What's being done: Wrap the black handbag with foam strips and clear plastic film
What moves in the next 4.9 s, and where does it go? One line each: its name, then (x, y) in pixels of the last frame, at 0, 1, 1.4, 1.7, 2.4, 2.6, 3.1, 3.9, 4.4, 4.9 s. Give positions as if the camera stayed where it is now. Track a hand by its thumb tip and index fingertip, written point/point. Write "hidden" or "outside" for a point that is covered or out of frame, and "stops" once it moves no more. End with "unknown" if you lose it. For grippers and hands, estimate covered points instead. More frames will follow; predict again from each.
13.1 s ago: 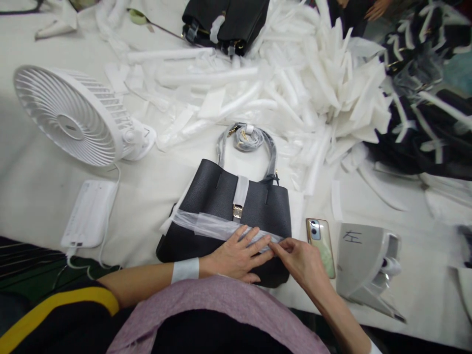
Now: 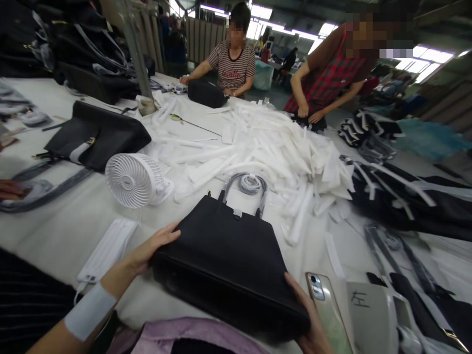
black handbag with wrapped handles: (229, 261) (231, 256) (230, 254) (228, 254) (220, 255) (222, 252) (228, 243) (228, 252) (224, 249) (224, 249)
rolled translucent wrapping strip: hidden hidden hidden hidden hidden hidden (308, 206) (324, 185) (221, 239) (214, 236)
left hand: (182, 235)/(191, 226) (184, 224)/(188, 214) (183, 252)/(180, 243) (190, 232)/(183, 228) (229, 257)/(236, 237) (232, 261)/(240, 243) (232, 257)/(239, 242) (231, 255)/(233, 236) (182, 209)/(192, 209) (142, 225)/(143, 224)

